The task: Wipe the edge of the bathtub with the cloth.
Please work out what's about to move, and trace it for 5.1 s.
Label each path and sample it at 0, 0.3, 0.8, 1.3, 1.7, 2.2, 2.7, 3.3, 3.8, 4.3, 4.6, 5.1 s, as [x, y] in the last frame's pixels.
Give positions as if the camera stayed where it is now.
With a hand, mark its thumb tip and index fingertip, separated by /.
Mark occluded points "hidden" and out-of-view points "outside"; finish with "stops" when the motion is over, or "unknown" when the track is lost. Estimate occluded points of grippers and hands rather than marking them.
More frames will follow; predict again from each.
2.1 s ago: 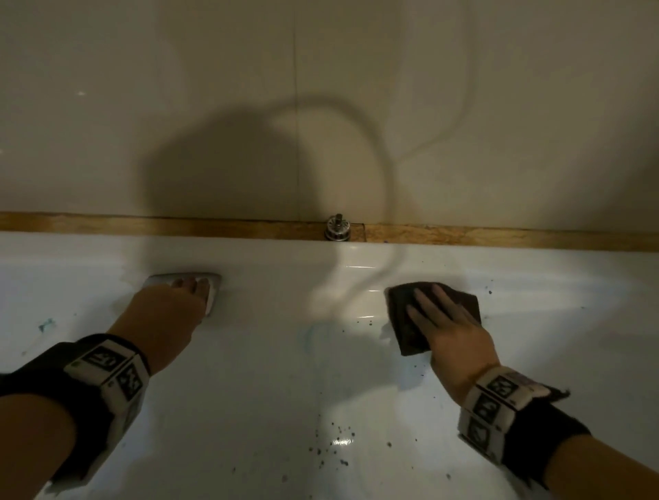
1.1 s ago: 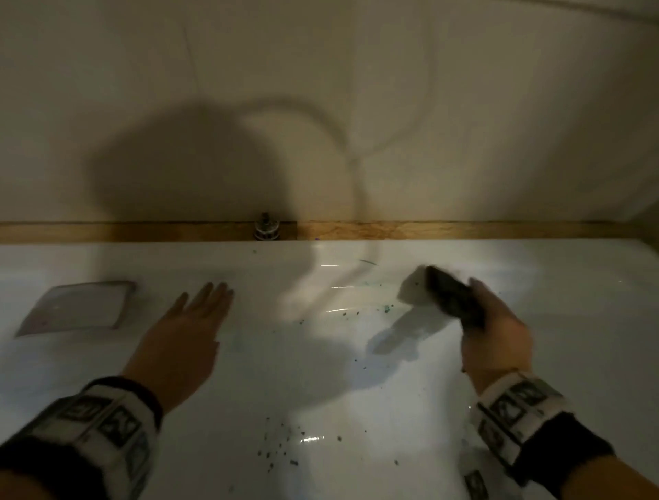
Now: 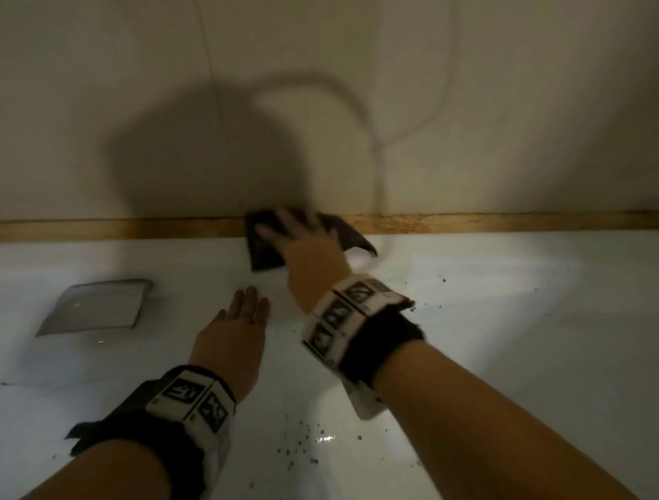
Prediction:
dark brown cloth: [299, 235] [309, 264] [466, 285] [435, 347] outside outside outside outside outside outside outside outside
left hand: [247, 344]/[263, 285] [244, 348]/[261, 287] [239, 349]/[263, 288] [226, 388]/[244, 307] [571, 371]/[603, 304] unknown
right hand: [284, 254]/[255, 216] [288, 304]/[264, 263] [450, 309]/[472, 269] [459, 364]/[430, 321] outside unknown

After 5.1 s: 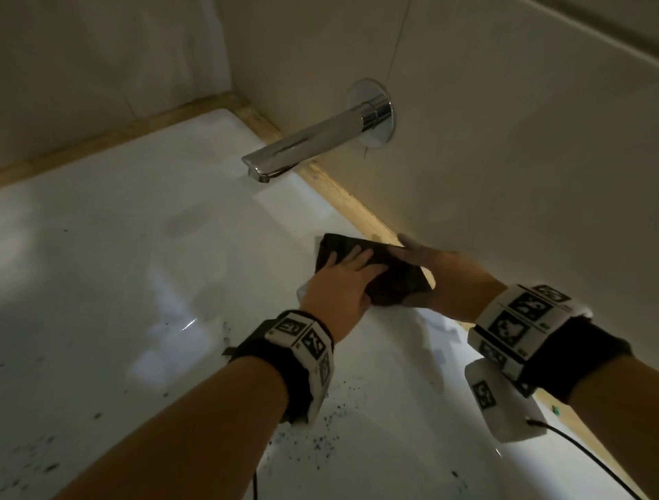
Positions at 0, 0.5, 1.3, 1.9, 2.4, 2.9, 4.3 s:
dark brown cloth: [373, 270] [341, 264] [358, 229] [396, 253] [395, 291] [360, 323] [392, 497]
left hand: [372, 287]/[392, 255] [277, 265]/[312, 215] [277, 243]/[310, 207] [309, 273]/[337, 236] [307, 269]/[338, 236] [309, 267]/[342, 235] [348, 323]/[389, 299]
right hand: [395, 297]/[385, 237] [358, 276]/[332, 252] [355, 243]/[355, 215] [408, 284]/[389, 238] [416, 329]/[394, 272] [394, 415]/[367, 351] outside/[405, 480]

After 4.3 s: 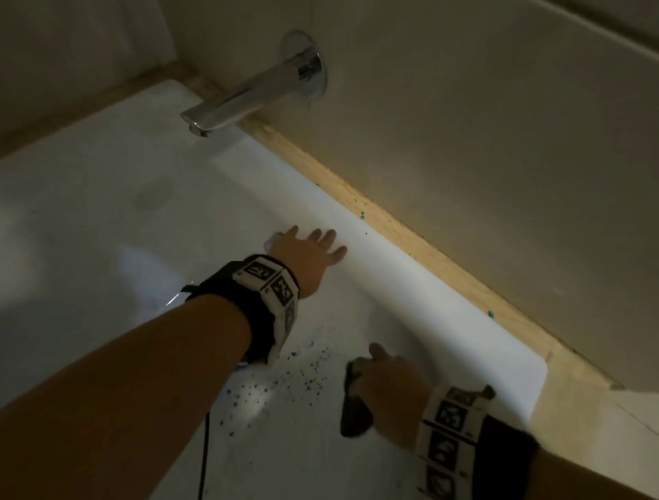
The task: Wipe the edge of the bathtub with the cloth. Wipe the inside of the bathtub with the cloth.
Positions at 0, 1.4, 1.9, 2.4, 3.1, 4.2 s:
dark brown cloth: [356, 400] [367, 462] outside hidden hidden hidden
left hand: [307, 264]/[344, 241] outside outside unknown
right hand: [369, 409]/[368, 388] outside/[367, 450] outside unknown

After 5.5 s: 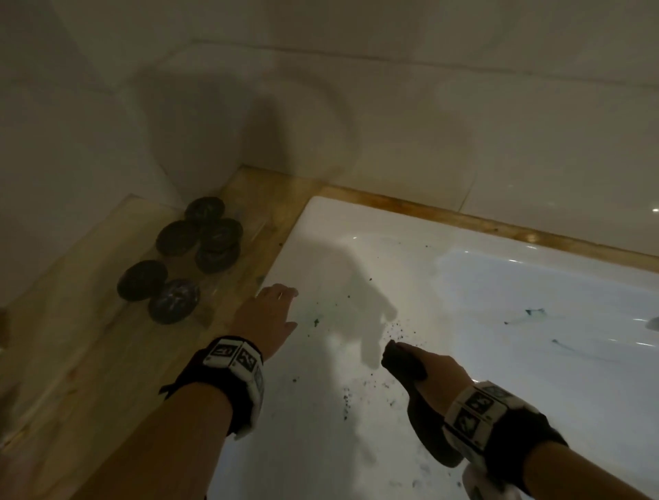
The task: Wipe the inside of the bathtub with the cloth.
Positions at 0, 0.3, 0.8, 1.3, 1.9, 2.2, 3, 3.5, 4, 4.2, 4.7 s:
dark brown cloth: [414, 387] [400, 286] [384, 233] [344, 293] [343, 295] [362, 238] [460, 254] [356, 295] [337, 305] [382, 320] [347, 280]
left hand: [300, 312]/[300, 280] [313, 303]/[303, 272] [304, 305]/[303, 279] [302, 304]/[304, 277] [301, 311]/[305, 277] [300, 310]/[302, 275] [300, 313]/[302, 278] [302, 313]/[303, 277] [299, 311]/[302, 275] stops
right hand: [394, 356]/[391, 344] [406, 298]/[401, 273] [384, 253]/[390, 222] [353, 321]/[343, 297] [349, 333]/[341, 296] [361, 241]/[366, 223] [452, 268]/[473, 247] [358, 300]/[349, 282] [339, 334]/[330, 301] [388, 326]/[381, 303] [340, 303]/[335, 269]

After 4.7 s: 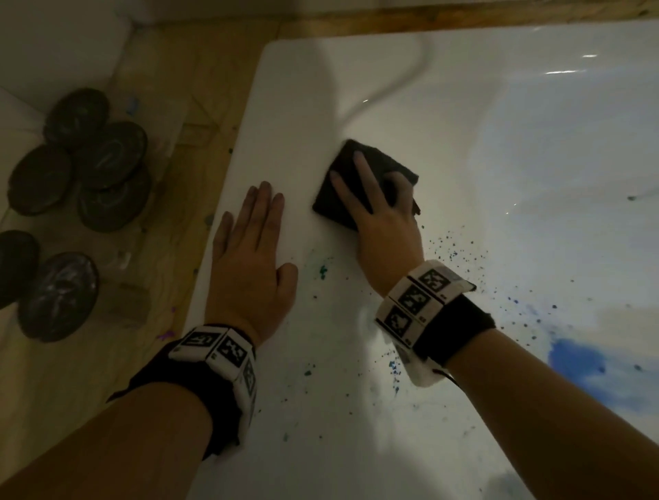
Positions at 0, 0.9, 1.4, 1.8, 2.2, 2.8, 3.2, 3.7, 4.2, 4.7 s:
dark brown cloth: [362, 186] [395, 214] [348, 297] [365, 194] [371, 311] [361, 305] [312, 290] [364, 257] [289, 353] [292, 298]
left hand: [284, 263]/[276, 196] [285, 263]/[275, 193] [284, 267]/[275, 195] [287, 265]/[276, 195] [288, 267]/[277, 195] [289, 268]/[277, 194] [287, 269]/[276, 196] [281, 354]/[263, 252] [253, 415]/[240, 278] [250, 411]/[238, 276]
right hand: [359, 229]/[337, 171] [383, 260]/[376, 203] [358, 333]/[332, 294] [379, 219]/[370, 162] [398, 317]/[359, 306] [386, 312]/[352, 310] [332, 326]/[296, 307] [390, 270]/[368, 211] [301, 395]/[273, 345] [307, 325]/[287, 275]

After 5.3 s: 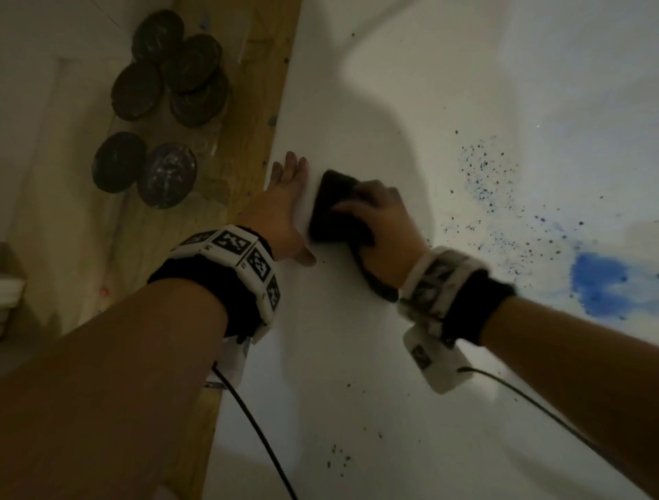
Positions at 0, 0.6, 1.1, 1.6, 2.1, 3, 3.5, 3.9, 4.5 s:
dark brown cloth: [338, 211] [361, 311] [384, 304] [340, 397] outside [343, 435] [339, 471] [392, 331] [403, 314]
left hand: [315, 261]/[302, 158] [295, 357]/[288, 244] [290, 400]/[279, 272] [290, 401]/[279, 273] [286, 404]/[279, 271] [286, 404]/[280, 272] [286, 403]/[279, 270] [286, 406]/[282, 272] [360, 321]/[384, 234]
right hand: [353, 235]/[338, 208] [377, 359]/[354, 311] [394, 330]/[378, 296] [350, 420]/[327, 380] outside/[308, 474] [360, 453]/[338, 415] [362, 483]/[338, 454] [410, 349]/[395, 322] [411, 319]/[407, 293]

